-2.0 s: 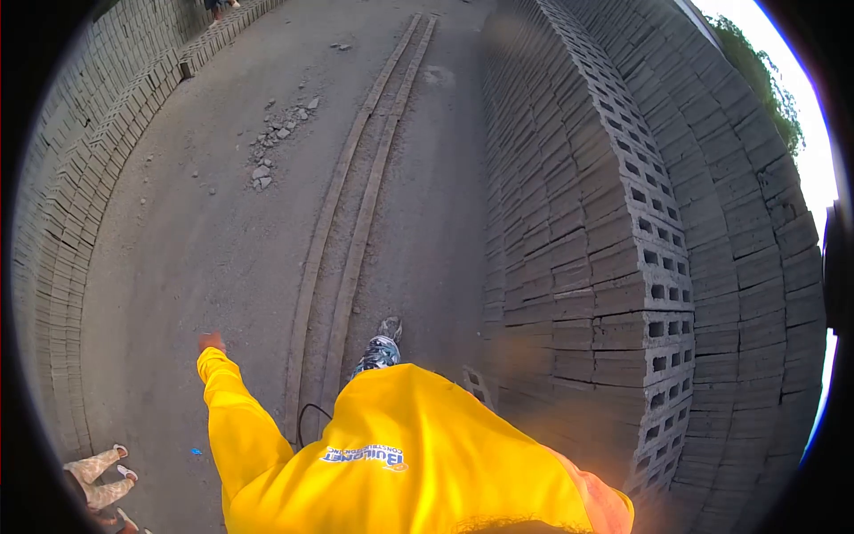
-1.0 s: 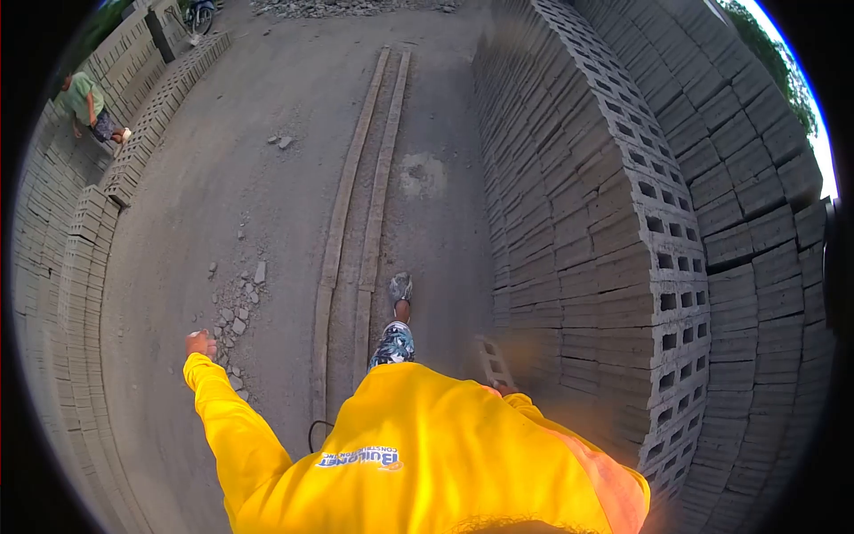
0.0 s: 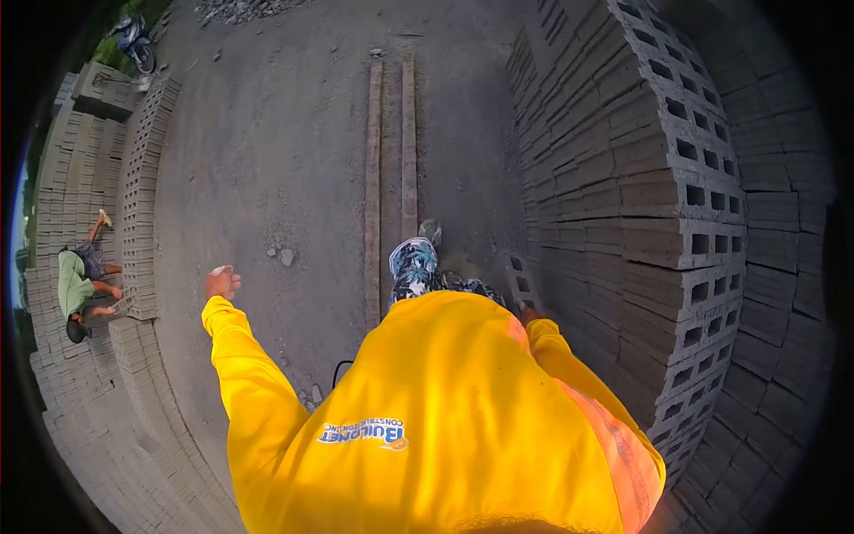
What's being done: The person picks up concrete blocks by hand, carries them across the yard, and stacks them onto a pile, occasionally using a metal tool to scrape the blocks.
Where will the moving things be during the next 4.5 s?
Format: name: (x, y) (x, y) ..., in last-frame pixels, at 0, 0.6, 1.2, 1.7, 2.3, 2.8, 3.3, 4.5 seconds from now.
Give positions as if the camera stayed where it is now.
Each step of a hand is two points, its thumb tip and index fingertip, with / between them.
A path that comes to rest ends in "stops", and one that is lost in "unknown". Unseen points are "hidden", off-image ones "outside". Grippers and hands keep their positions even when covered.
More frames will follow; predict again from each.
gray hollow concrete block: (520, 283) (494, 122) (494, 65) (518, 71) (505, 79) stops
left hand: (228, 266)/(231, 268) (258, 58)/(259, 64) outside outside outside unknown
right hand: (511, 321)/(523, 301) (490, 156)/(497, 153) (483, 79)/(488, 83) (501, 77)/(513, 85) (472, 71)/(460, 89) unknown

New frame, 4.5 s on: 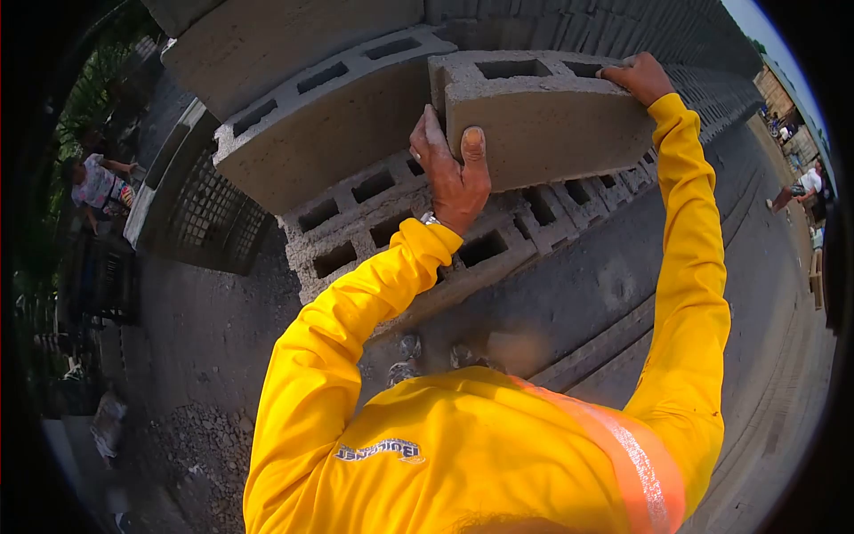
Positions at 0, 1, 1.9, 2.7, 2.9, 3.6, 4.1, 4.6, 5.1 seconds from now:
gray hollow concrete block: (547, 116) (599, 118) (599, 118) (599, 118) (599, 118) (599, 118) (599, 118) (599, 118) (555, 131)
gray hollow concrete block: (327, 120) (327, 120) (266, 179) (289, 305) (276, 285) (280, 261) stops
left hand: (482, 141)/(433, 109) (238, 181)/(213, 167) (243, 261)/(186, 240) (376, 369)/(304, 389) (345, 344)/(276, 367) (311, 390)/(282, 382) (438, 372)/(439, 363) (484, 284)/(486, 259) (525, 129)/(460, 94)
right hand: (600, 70)/(613, 77) (414, 17)/(465, 9) (322, 89)/(350, 72) (245, 194)/(255, 176) (238, 178)/(246, 165) (283, 189)/(263, 159) (598, 255)/(587, 253) (675, 202)/(667, 199) (614, 97)/(632, 102)

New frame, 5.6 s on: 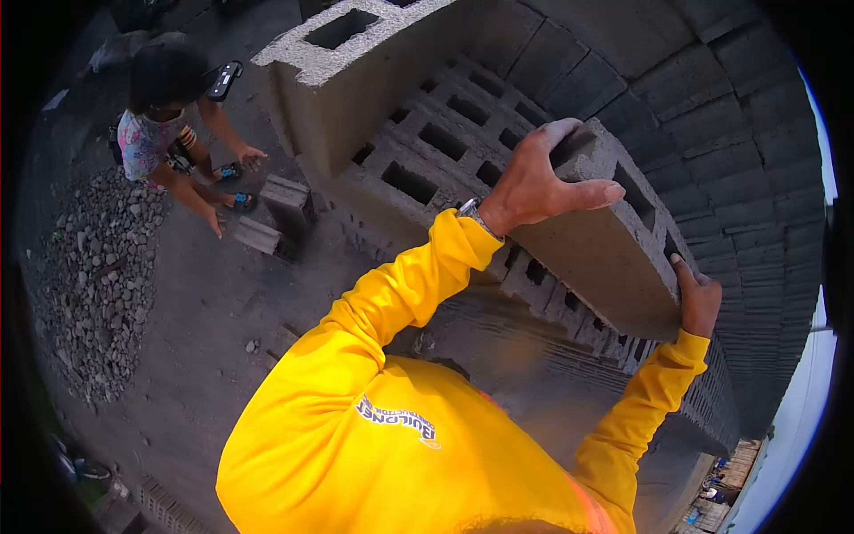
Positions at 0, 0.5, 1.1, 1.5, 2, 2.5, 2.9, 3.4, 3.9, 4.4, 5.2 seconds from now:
gray hollow concrete block: (385, 340) (385, 340) (385, 340) (385, 340) (385, 340) (385, 340) (377, 338) (375, 321) (378, 330) (376, 364) (393, 467)
gray hollow concrete block: (611, 230) (463, 147) (424, 89) (420, 83) (437, 85) stops
left hand: (610, 201)/(573, 122) (450, 233)/(323, 170) (450, 126)/(312, 97) (456, 126)/(328, 102) (404, 223)/(314, 202) (320, 290)/(313, 289) (377, 330)/(366, 329) (393, 318)/(386, 317) (401, 337)/(390, 334) (393, 389)/(376, 378) (432, 520)/(407, 509)
right hand: (680, 256)/(682, 278) (541, 78)/(577, 83) (470, 31)/(499, 22) (472, 27)/(491, 6) (557, 44)/(553, 29) (524, 158)/(512, 138) (433, 359)/(433, 351) (478, 360)/(479, 358) (462, 364)/(461, 362) (445, 357)/(444, 358) (388, 453)/(384, 441)

